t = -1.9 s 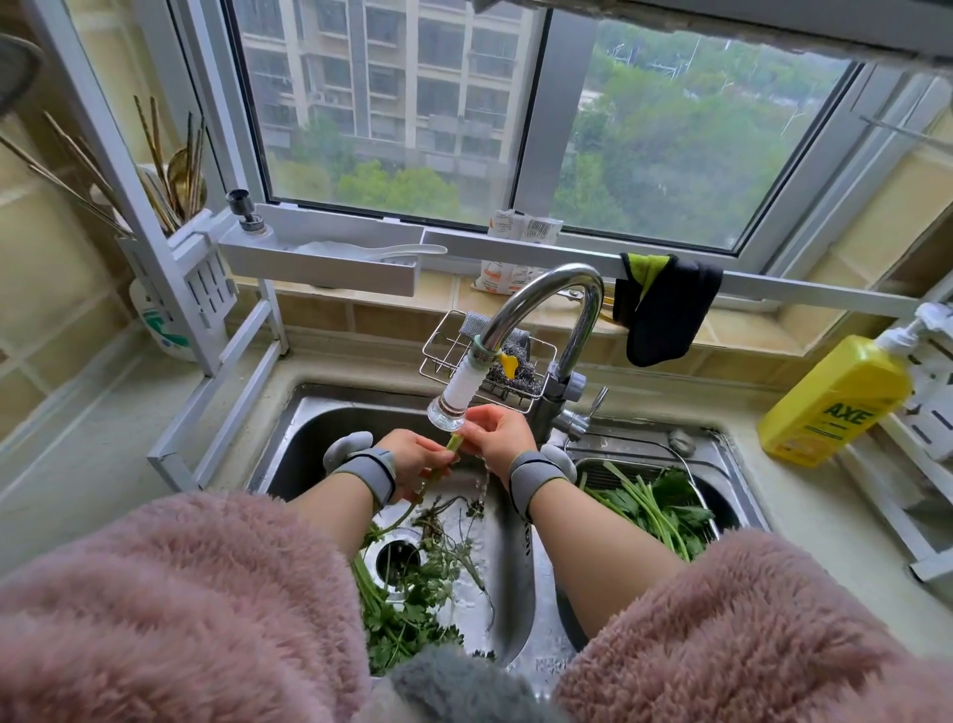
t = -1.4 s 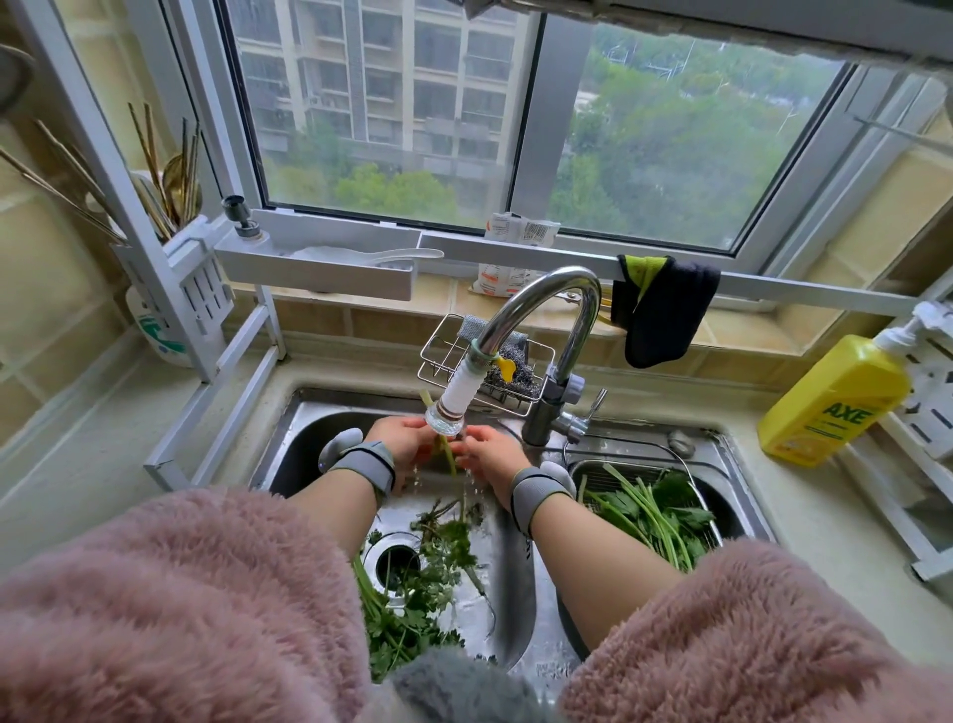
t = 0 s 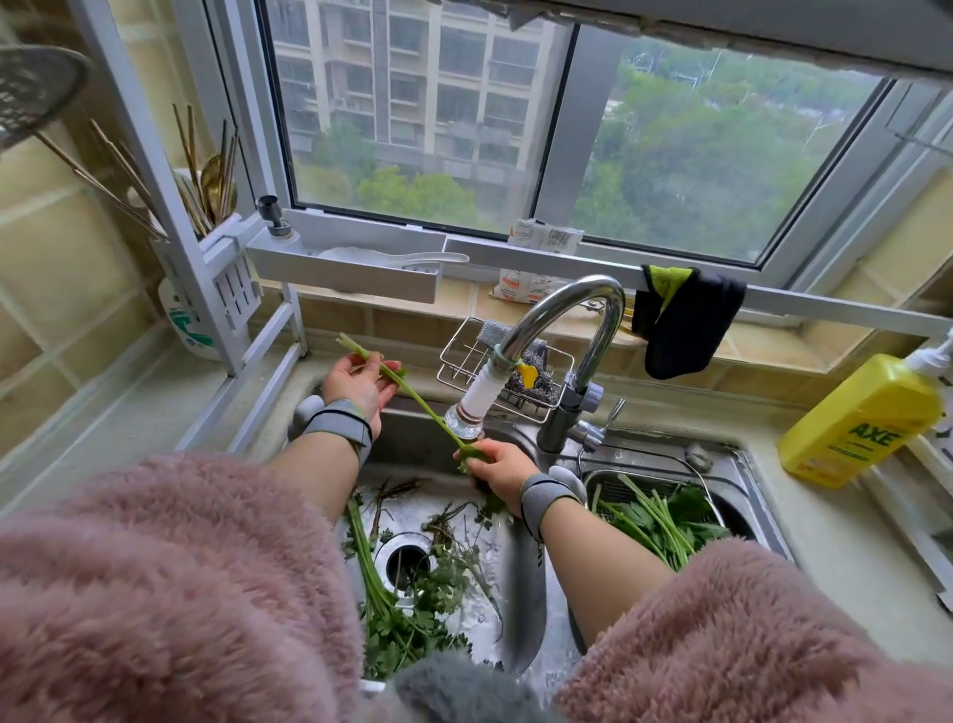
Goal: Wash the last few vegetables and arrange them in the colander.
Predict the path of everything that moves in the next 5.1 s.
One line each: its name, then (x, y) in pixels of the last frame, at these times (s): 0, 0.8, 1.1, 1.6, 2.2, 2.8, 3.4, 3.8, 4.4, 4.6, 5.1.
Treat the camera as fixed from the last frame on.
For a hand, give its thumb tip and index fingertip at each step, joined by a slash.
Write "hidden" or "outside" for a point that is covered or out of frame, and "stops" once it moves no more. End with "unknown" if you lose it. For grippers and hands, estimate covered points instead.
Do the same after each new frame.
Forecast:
long celery stalk: (435, 417) (418, 405) (412, 404) (421, 427) (473, 469) (493, 483) (488, 517) (501, 503) (492, 496) (471, 500) (455, 502)
left hand: (375, 359)/(380, 355) (357, 350)/(357, 342) (349, 346)/(349, 339) (396, 372)/(403, 371) (448, 449)/(447, 453) (464, 466)/(454, 462) (432, 456)/(433, 458) (466, 445)/(470, 437) (461, 440)/(458, 439) (452, 445)/(448, 439) (445, 467)/(439, 461)
right hand: (467, 457)/(455, 465) (481, 450)/(477, 469) (475, 449)/(471, 469) (471, 475)/(454, 443) (473, 443)/(468, 452) (454, 442)/(459, 453) (464, 444)/(458, 472) (494, 448)/(485, 462) (487, 448)/(476, 459) (470, 443)/(470, 451) (471, 449)/(470, 446)

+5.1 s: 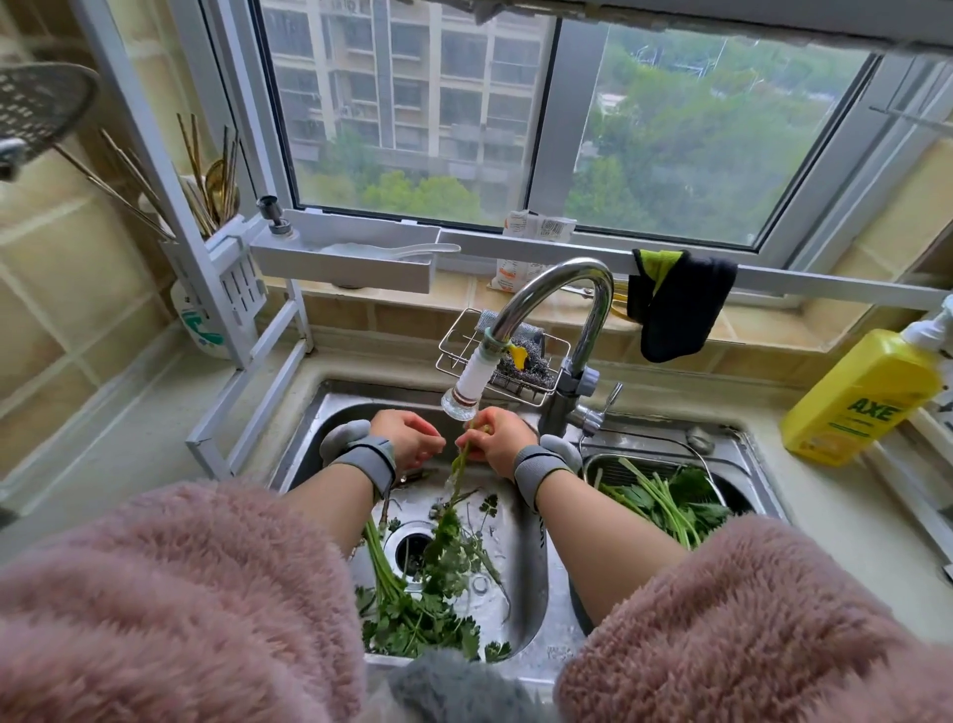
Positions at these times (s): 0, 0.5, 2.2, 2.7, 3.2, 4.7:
long celery stalk: (454, 484) (586, 485) (630, 530) (630, 530) (630, 530) hidden
thin leafy celery sprig: hidden hidden (442, 570) (442, 570) (442, 558) (430, 486)
left hand: (444, 450)/(437, 444) (549, 461)/(545, 460) (398, 515)/(392, 515) (411, 520)/(408, 521) (413, 529)/(415, 531) (453, 457)/(462, 464)
right hand: (470, 434)/(468, 431) (602, 423)/(603, 437) (472, 541)/(471, 541) (485, 565)/(480, 577) (474, 550)/(477, 564) (471, 438)/(469, 444)

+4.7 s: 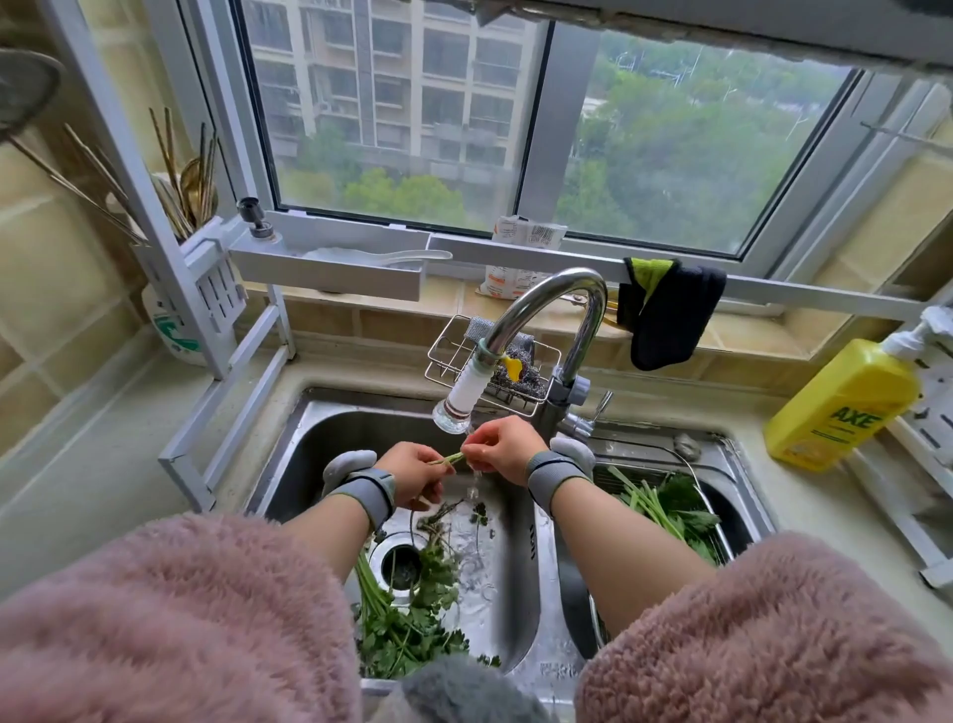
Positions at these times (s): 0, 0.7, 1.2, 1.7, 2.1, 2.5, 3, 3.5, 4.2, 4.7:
thin leafy celery sprig: (421, 499) (423, 479) (419, 480) (416, 491) (421, 492) (420, 493) (416, 496) (399, 497) (423, 498) (444, 490)
left hand: (444, 469)/(454, 476) (449, 456)/(445, 426) (458, 439)/(453, 451) (447, 447)/(463, 456) (463, 459)/(464, 465) (465, 461)/(463, 463) (458, 463)/(458, 465) (437, 454)/(438, 462) (459, 447)/(468, 451) (443, 421)/(443, 411)
right hand: (462, 450)/(461, 455) (464, 428)/(466, 452) (465, 428)/(473, 444) (470, 444)/(462, 430) (459, 426)/(456, 433) (458, 437)/(464, 432) (470, 416)/(472, 419) (488, 428)/(489, 430) (471, 411)/(463, 415) (451, 480)/(440, 464)

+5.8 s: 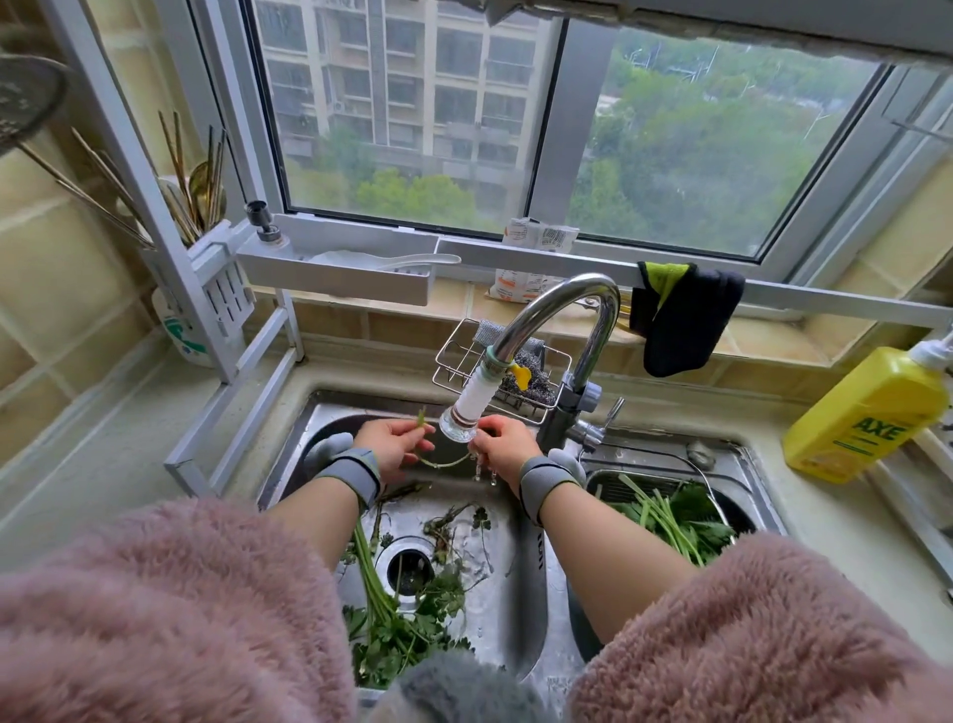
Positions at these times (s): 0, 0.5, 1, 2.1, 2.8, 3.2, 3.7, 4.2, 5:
thin leafy celery sprig: (451, 464) (458, 475) (445, 465) (615, 552) (649, 560) (645, 585) hidden hidden hidden
celery bunch with root: (381, 604) (381, 604) (381, 604) (381, 604) (381, 604) (381, 604) (381, 604) (299, 558) (279, 554)
left hand: (423, 429)/(435, 430) (458, 460)/(458, 461) (434, 475)/(435, 476) (509, 525)/(506, 526) (485, 533)/(481, 531) (462, 542)/(460, 540) (370, 551)/(368, 555) (314, 528)/(314, 529) (335, 519)/(321, 527)
right hand: (474, 436)/(462, 434) (450, 434)/(455, 446) (467, 434)/(461, 440) (604, 480)/(600, 495) (666, 522)/(666, 524) (593, 506)/(579, 498) (414, 624)/(417, 628) (342, 602)/(372, 577) (351, 567)/(349, 575)

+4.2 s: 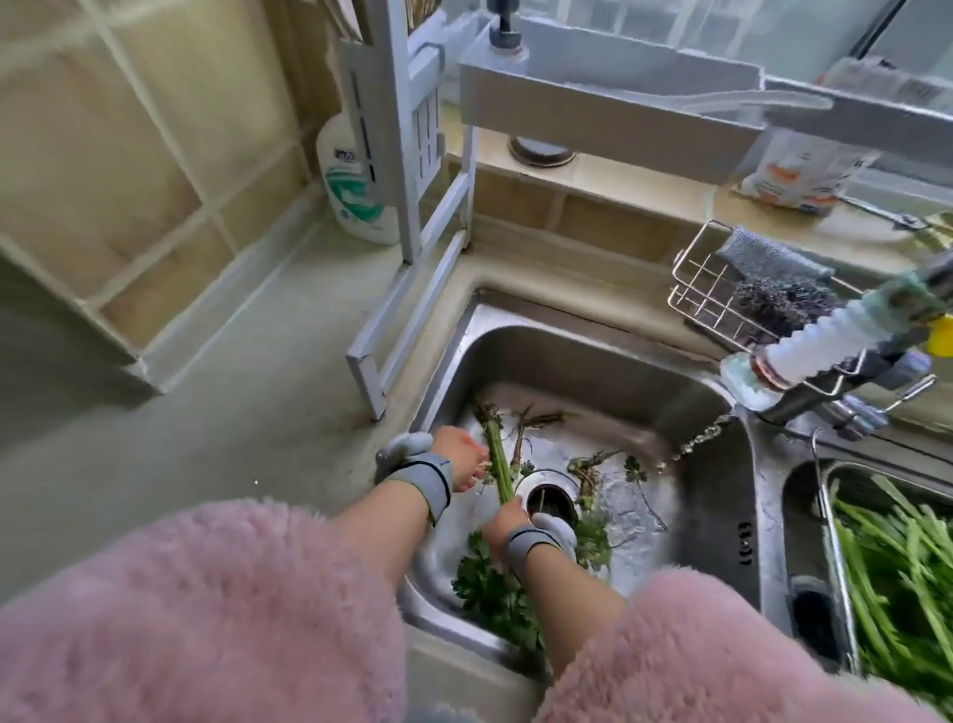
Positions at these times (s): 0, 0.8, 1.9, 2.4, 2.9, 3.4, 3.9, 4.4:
celery bunch with root: (506, 514) (502, 492) (552, 400) (531, 408) (520, 436) (531, 458) (548, 469) (546, 479)
left hand: (476, 452)/(482, 456) (508, 450)/(485, 453) (671, 311)/(634, 298) (635, 347)/(603, 320) (612, 402)/(588, 372) (626, 422)/(593, 399) (659, 465)/(633, 454) (649, 462)/(632, 468)
right hand: (485, 528)/(513, 507) (516, 506)/(509, 512) (623, 517)/(586, 454) (625, 470)/(617, 454) (710, 409)/(684, 405) (722, 410)/(711, 436) (657, 427)/(646, 420) (663, 450)/(653, 436)

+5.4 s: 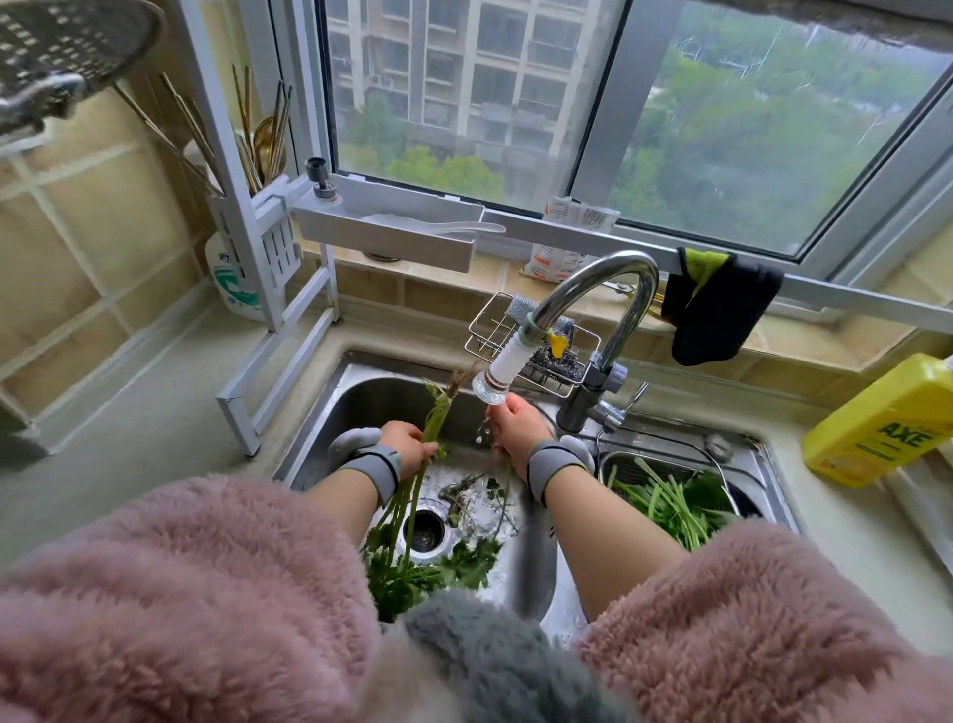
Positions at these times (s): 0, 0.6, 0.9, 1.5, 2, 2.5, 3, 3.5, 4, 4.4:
celery bunch with root: (408, 499) (406, 487) (409, 482) (446, 461) (437, 425) (423, 416) (423, 417) (430, 457) (438, 480) (449, 483)
slender celery stalk: (503, 492) (500, 488) (502, 491) (497, 459) (490, 421) (498, 365) (502, 370) (491, 431) (513, 484) (517, 490)
left hand: (434, 442)/(422, 445) (428, 432)/(416, 431) (434, 415)/(427, 430) (484, 401)/(478, 406) (455, 344)/(443, 363) (432, 338)/(418, 364) (433, 342)/(421, 368) (473, 380)/(455, 397) (473, 426)/(468, 431) (454, 423)/(453, 422)
right hand: (490, 404)/(486, 418) (488, 403)/(482, 415) (482, 413)/(475, 422) (481, 418)/(481, 424) (503, 459)/(500, 459) (490, 418)/(497, 409) (495, 422)/(494, 421) (487, 426)/(479, 415) (502, 435)/(499, 444) (500, 429)/(499, 438)

